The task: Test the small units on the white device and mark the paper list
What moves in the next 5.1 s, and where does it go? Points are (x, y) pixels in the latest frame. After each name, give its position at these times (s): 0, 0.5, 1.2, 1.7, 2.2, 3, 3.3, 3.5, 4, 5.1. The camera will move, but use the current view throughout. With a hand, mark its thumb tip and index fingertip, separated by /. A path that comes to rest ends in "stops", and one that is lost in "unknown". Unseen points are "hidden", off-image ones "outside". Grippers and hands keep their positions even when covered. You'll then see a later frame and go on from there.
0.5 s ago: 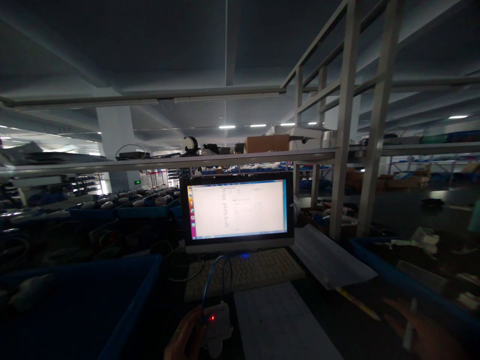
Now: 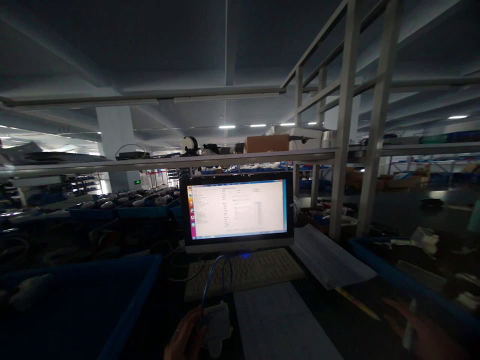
blue test cable with plug: (214, 268) (212, 268) (165, 262) stops
left hand: (201, 330)/(204, 313) (201, 330)/(203, 314) (183, 317)/(176, 309) (186, 317)/(177, 311) stops

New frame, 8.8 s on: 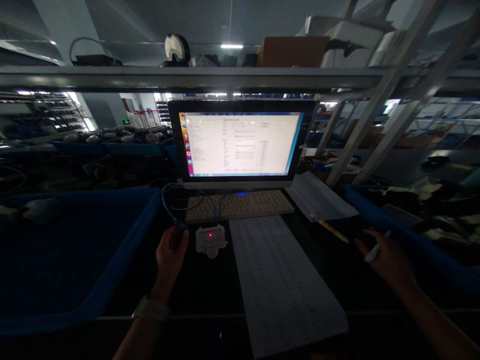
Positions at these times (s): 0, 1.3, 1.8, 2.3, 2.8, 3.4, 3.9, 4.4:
white marker pen: (377, 248) (376, 249) (334, 237) (295, 225) (257, 215) (267, 217) (271, 217) (265, 217)

